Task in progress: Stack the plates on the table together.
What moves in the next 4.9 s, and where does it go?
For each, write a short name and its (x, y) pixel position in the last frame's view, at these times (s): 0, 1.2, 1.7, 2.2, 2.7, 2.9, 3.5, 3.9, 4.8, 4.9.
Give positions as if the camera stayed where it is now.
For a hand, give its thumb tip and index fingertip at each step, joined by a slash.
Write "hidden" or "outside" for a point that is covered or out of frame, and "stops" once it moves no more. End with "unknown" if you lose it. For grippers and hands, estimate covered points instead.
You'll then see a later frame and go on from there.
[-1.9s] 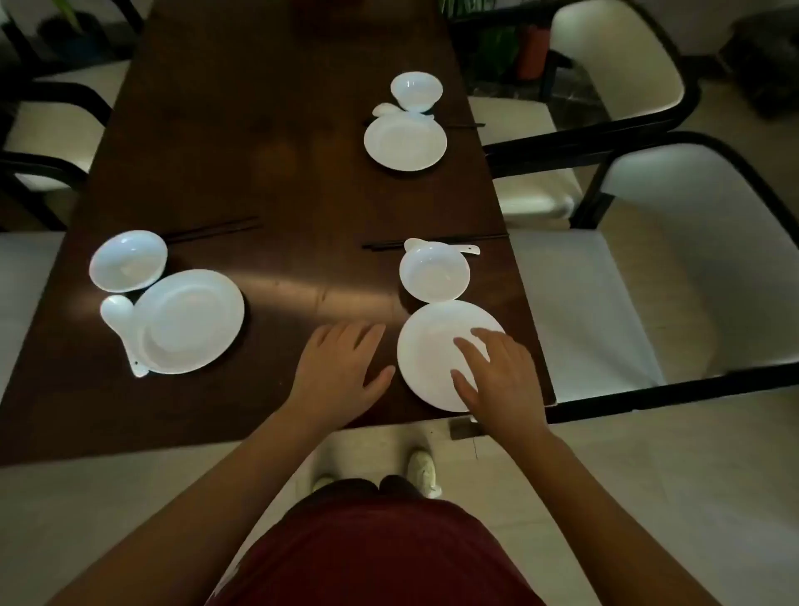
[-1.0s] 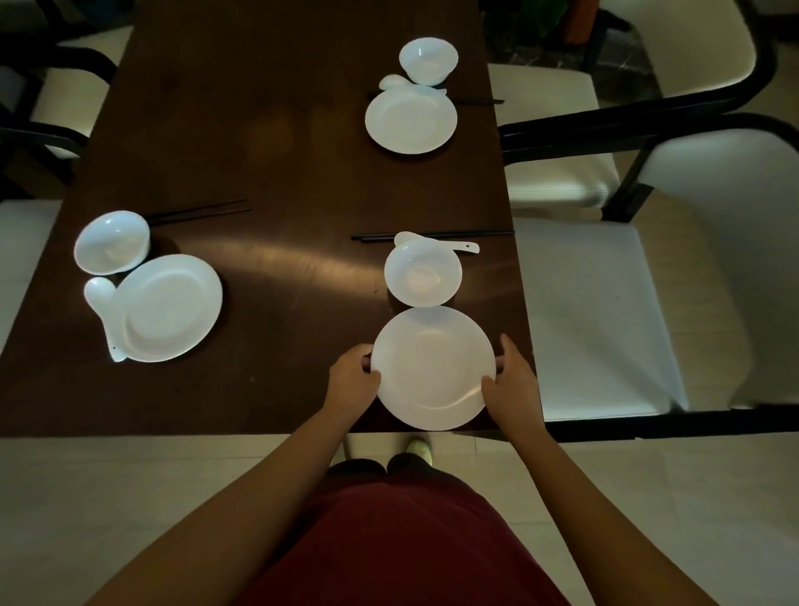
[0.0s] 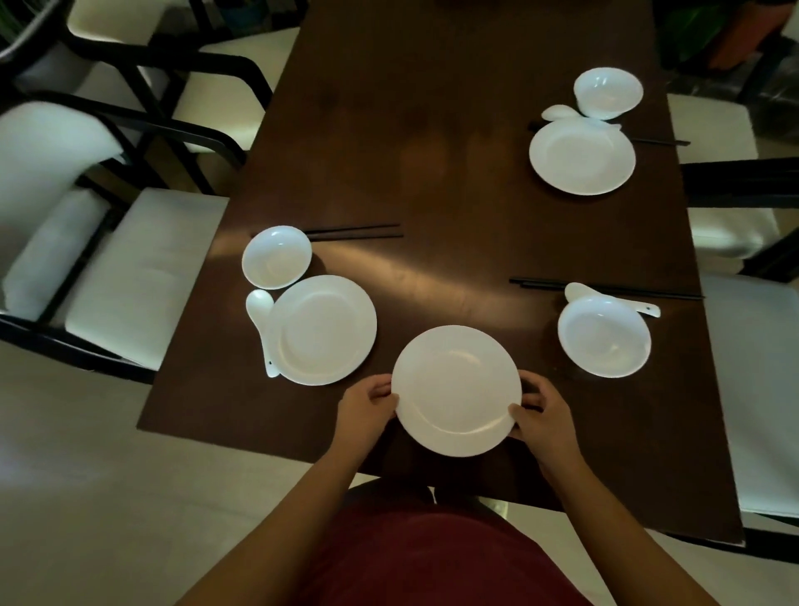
white plate: (456, 390) (453, 386) (458, 419) (450, 388) hidden hidden hidden hidden hidden hidden
white plate: (322, 330) (338, 301) (439, 360) (448, 381) (446, 383) (439, 361) (443, 260) (460, 222) (473, 217) (473, 217)
white plate: (582, 156) (582, 156) (582, 156) (582, 156) (582, 156) (582, 156) (582, 156) (582, 156) (579, 146) (564, 150)
left hand: (391, 396)/(393, 377) (339, 335)/(340, 319) (427, 410)/(434, 391) (430, 460)/(451, 436) (381, 390)/(378, 372) (381, 369)/(388, 360) (401, 284)/(395, 268) (412, 249)/(395, 228) (469, 222)/(470, 216) (479, 183)/(487, 198)
right hand: (507, 406)/(510, 374) (505, 400)/(509, 378) (514, 392)/(504, 386) (506, 392)/(502, 385) (505, 395)/(503, 380) (498, 377)/(498, 358) (504, 276)/(496, 274) (521, 229)/(520, 227) (584, 178)/(581, 159) (577, 172)/(575, 155)

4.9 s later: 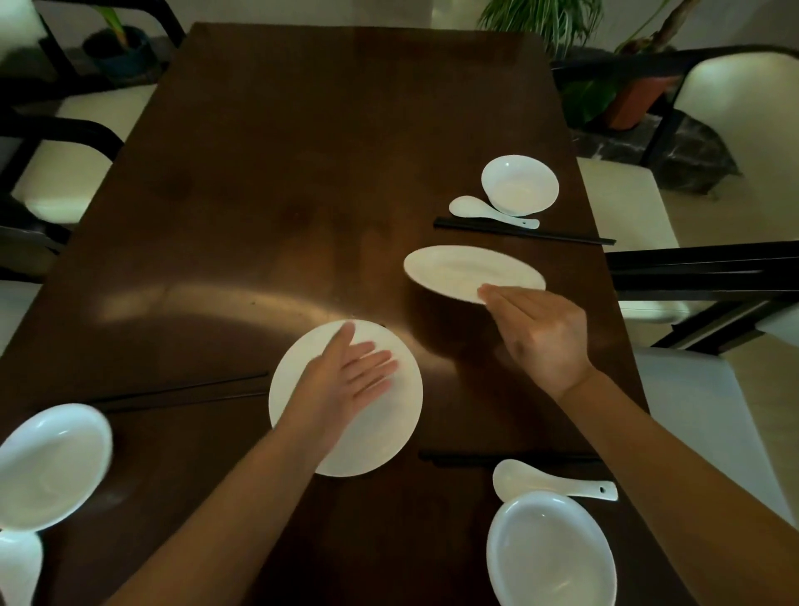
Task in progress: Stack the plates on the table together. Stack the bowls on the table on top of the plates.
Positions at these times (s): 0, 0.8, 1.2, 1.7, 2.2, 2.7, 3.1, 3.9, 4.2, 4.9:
white plate: (473, 274) (365, 311) (343, 357) (345, 380) (346, 407) (311, 531) (292, 559) stops
small white bowl: (50, 466) (50, 466) (50, 466) (50, 466) (50, 466) (50, 466) (50, 466) (42, 465) (63, 472) (273, 581)
left hand: (362, 333)/(379, 342) (316, 320)/(322, 305) (273, 373)/(275, 356) (273, 394)/(278, 371) (272, 410)/(278, 392) (225, 541)/(233, 511) (111, 531)/(126, 508) (18, 487)/(6, 429) (35, 489)/(24, 417) (246, 573)/(256, 484)
right hand: (491, 309)/(485, 288) (432, 316)/(431, 293) (404, 345)/(402, 326) (404, 371)/(402, 348) (412, 383)/(408, 369) (389, 502)/(391, 497) (299, 471)/(316, 460) (103, 437)/(111, 396) (155, 446)/(156, 397) (349, 568)/(354, 508)

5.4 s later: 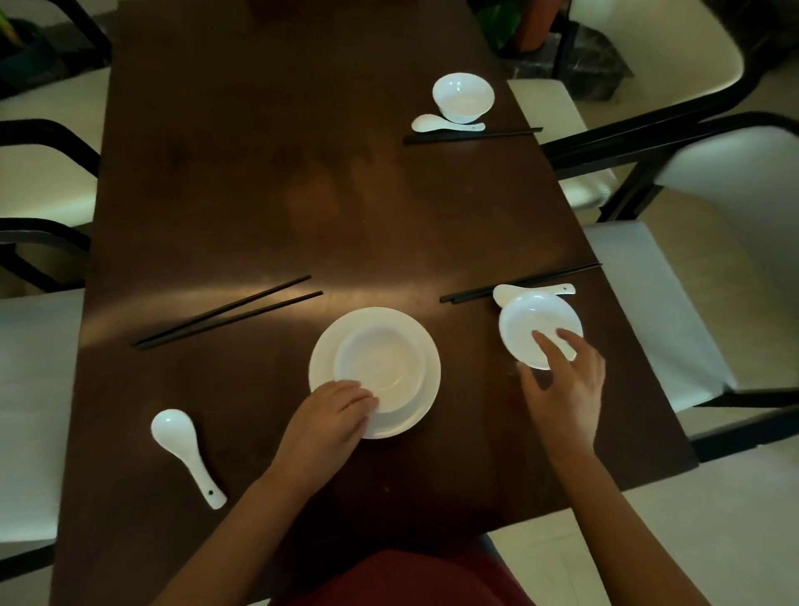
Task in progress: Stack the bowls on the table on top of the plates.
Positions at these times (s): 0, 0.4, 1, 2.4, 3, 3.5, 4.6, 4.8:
small white bowl: (541, 330) (541, 327) (420, 337) (382, 362) stops
small white bowl: (463, 96) (463, 96) (463, 96) (463, 96) (463, 96) (461, 97) (418, 162) (393, 242)
left hand: (364, 428)/(375, 402) (364, 426)/(374, 403) (359, 340)/(365, 336) (368, 419)/(373, 399) (389, 374)/(386, 348) (439, 94)/(447, 68) (393, 184)/(398, 167) (365, 272)/(367, 254)
right hand: (522, 370)/(537, 340) (535, 373)/(536, 361) (443, 383)/(439, 367) (421, 391)/(413, 373) (486, 176)/(483, 166) (487, 103)/(479, 85) (455, 175)/(450, 167) (429, 263)/(427, 257)

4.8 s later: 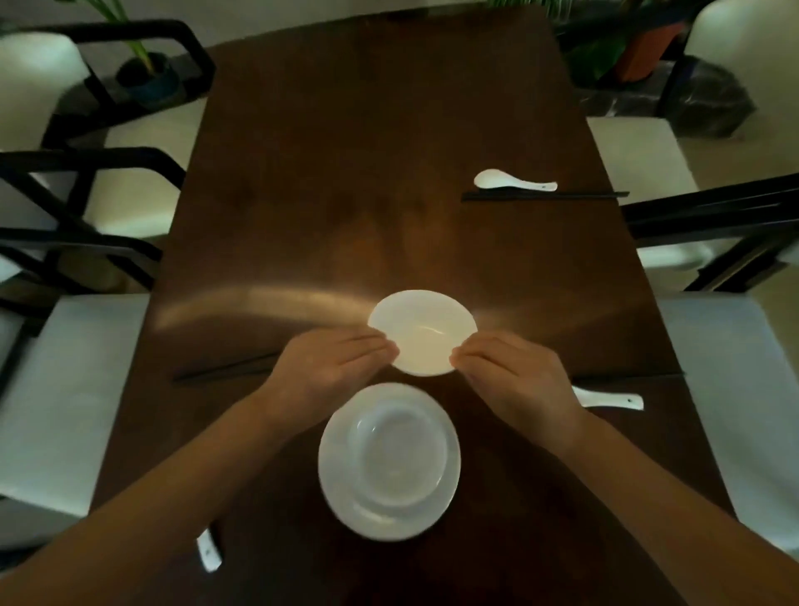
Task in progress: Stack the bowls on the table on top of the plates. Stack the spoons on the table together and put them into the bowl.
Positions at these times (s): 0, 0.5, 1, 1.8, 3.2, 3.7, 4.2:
small white bowl: (422, 332) (393, 451) (397, 442) (395, 456) stops
white ceramic spoon: (207, 547) (207, 547) (207, 547) (182, 510) (367, 409) (433, 391) (442, 392)
white ceramic spoon: (599, 399) (599, 399) (599, 399) (599, 399) (599, 399) (599, 399) (563, 398)
left hand: (383, 368)/(388, 349) (344, 525)/(361, 496) (335, 449)/(329, 422) (173, 511)/(173, 501) (363, 436)/(374, 415) (436, 418)/(441, 401) (445, 413)/(447, 397)
right hand: (457, 368)/(456, 359) (433, 492)/(423, 489) (440, 445)/(446, 412) (267, 507)/(280, 487) (374, 482)/(368, 474) (582, 401)/(581, 375) (557, 381)/(553, 381)

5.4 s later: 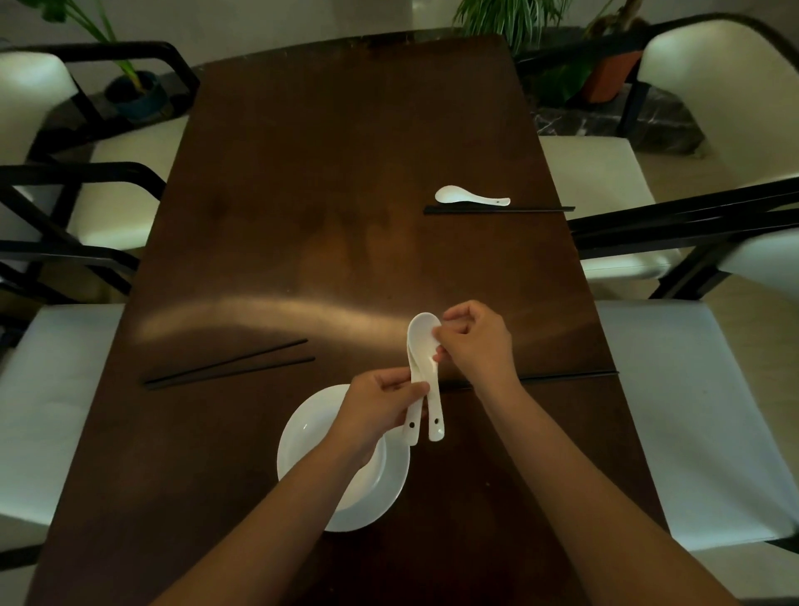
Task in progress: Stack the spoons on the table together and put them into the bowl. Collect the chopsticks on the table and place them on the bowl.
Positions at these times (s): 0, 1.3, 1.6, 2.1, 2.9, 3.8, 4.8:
white ceramic spoon: (415, 394) (377, 305) (377, 305) (382, 320) hidden hidden hidden
white ceramic spoon: (427, 362) (385, 276) (382, 274) (384, 293) hidden hidden hidden
white ceramic spoon: (466, 196) (458, 194) (459, 184) (398, 290) (370, 358) (320, 441) (332, 461)
left hand: (424, 383)/(424, 369) (383, 299)/(388, 282) (384, 296)/(388, 276) (390, 303)/(399, 288) (357, 392)/(364, 364) (239, 453)/(247, 440) (203, 402)/(192, 367)
right hand: (434, 326)/(442, 317) (466, 193)/(466, 184) (463, 183)/(464, 184) (391, 287)/(402, 271) (386, 317)/(373, 306) (347, 436)/(350, 418) (295, 368)/(295, 337)

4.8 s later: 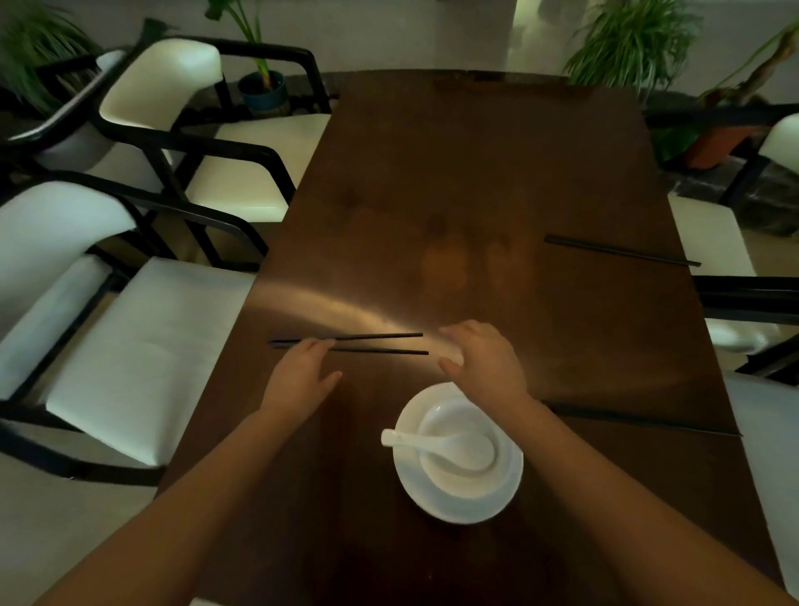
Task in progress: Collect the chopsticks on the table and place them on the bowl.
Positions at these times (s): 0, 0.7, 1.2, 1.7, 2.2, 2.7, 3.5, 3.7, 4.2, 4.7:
pair of black chopsticks: (350, 344) (362, 345) (432, 316) (522, 287) (535, 350) (577, 400) (520, 308) (515, 305) (514, 315) (516, 322)
pair of black chopsticks: (637, 421) (637, 421) (637, 421) (643, 433) (654, 390) (592, 352) (513, 279) (512, 277) (509, 286) (518, 283)
pair of black chopsticks: (621, 251) (621, 251) (621, 251) (621, 251) (621, 251) (621, 251) (621, 251) (611, 253) (610, 269) (585, 282)
left hand: (339, 368)/(332, 334) (355, 342)/(361, 334) (418, 318)/(421, 321) (526, 295)/(534, 283) (538, 337)/(549, 337) (590, 370)/(605, 373) (526, 295)/(532, 292) (523, 293)/(529, 291) (520, 301)/(526, 298) (529, 303)/(538, 307)
right hand: (438, 354)/(440, 326) (415, 333)/(410, 332) (492, 306)/(488, 279) (628, 428)/(621, 411) (658, 398)/(655, 388) (599, 344)/(591, 347) (618, 257)/(617, 231) (614, 261)/(607, 254) (602, 263)/(599, 256) (582, 291)/(567, 286)

